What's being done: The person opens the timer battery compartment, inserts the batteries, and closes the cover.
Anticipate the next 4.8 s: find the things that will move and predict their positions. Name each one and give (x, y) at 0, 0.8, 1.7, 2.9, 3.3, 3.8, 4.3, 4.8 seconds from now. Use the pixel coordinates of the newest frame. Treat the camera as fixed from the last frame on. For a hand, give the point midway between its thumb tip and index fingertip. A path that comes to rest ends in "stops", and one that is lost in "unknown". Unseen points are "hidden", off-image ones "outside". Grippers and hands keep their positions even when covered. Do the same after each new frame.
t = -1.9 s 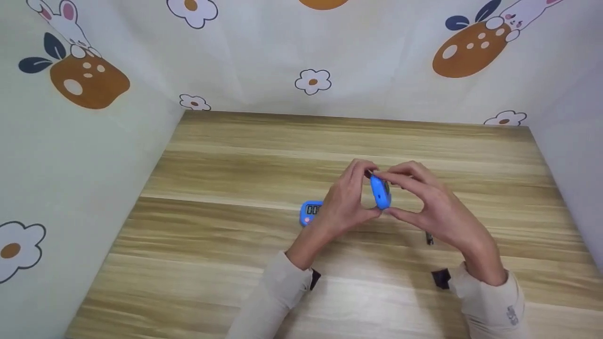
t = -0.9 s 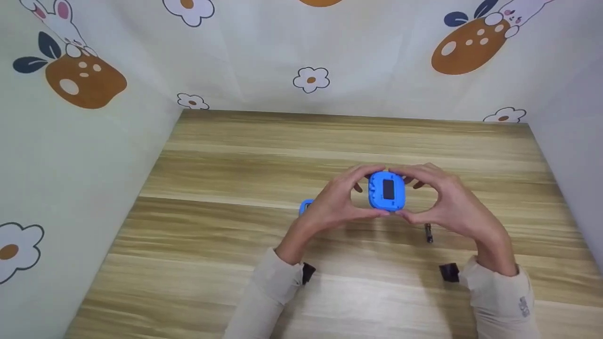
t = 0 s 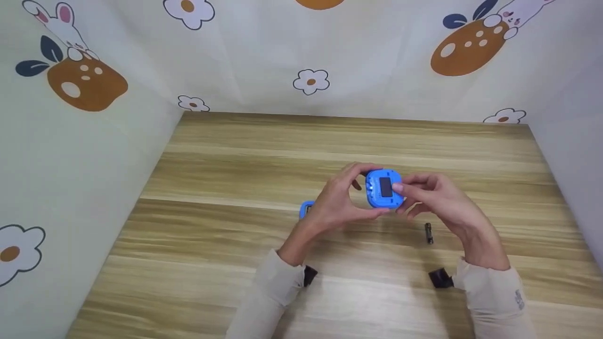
blue digital timer: (383, 188) (377, 183) (381, 188) (383, 191) (384, 191) (384, 193) (381, 202) (383, 202)
blue battery cover: (398, 188) (407, 194) (414, 219) stops
black AAA battery: (429, 234) (429, 234) (429, 234) (414, 201) (402, 195) (399, 195) (395, 201) (396, 199)
left hand: (380, 192) (375, 186) (378, 192) (380, 194) (381, 194) (383, 197) (380, 208) (382, 206)
right hand: (392, 190) (404, 195) (411, 213) (413, 209) (400, 203) (396, 197) (391, 206) (390, 203)

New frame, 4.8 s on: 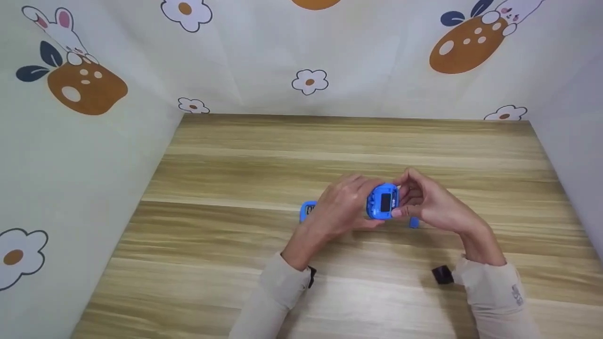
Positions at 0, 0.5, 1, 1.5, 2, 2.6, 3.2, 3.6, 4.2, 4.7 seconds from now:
blue battery cover: (414, 221) (414, 221) (414, 217) (411, 215) (396, 247) (398, 233) (400, 196) stops
right hand: (389, 202) (409, 204) (411, 220) (408, 218) (398, 230) (391, 230) (399, 203) stops

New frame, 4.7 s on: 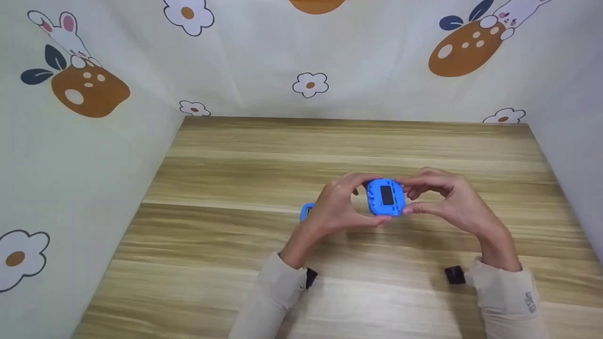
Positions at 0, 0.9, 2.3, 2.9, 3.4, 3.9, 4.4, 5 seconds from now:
right hand: (400, 200) (400, 200) (401, 194) (404, 192) (404, 193) (399, 193) (391, 203) (380, 207)

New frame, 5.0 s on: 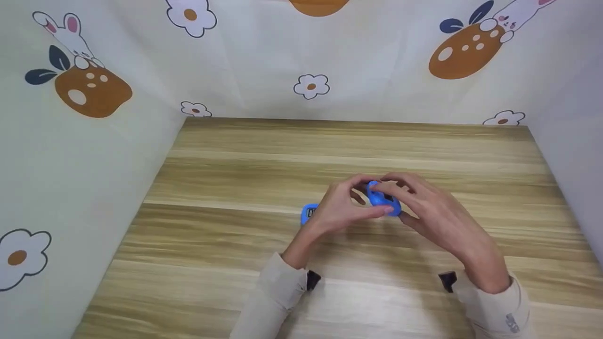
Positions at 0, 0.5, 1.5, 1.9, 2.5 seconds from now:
blue digital timer: (383, 199) (388, 193) (390, 193) (381, 202) (375, 215)
left hand: (382, 198) (380, 193) (379, 197) (369, 207) (364, 220)
right hand: (381, 207) (385, 202) (394, 199) (384, 207) (378, 220)

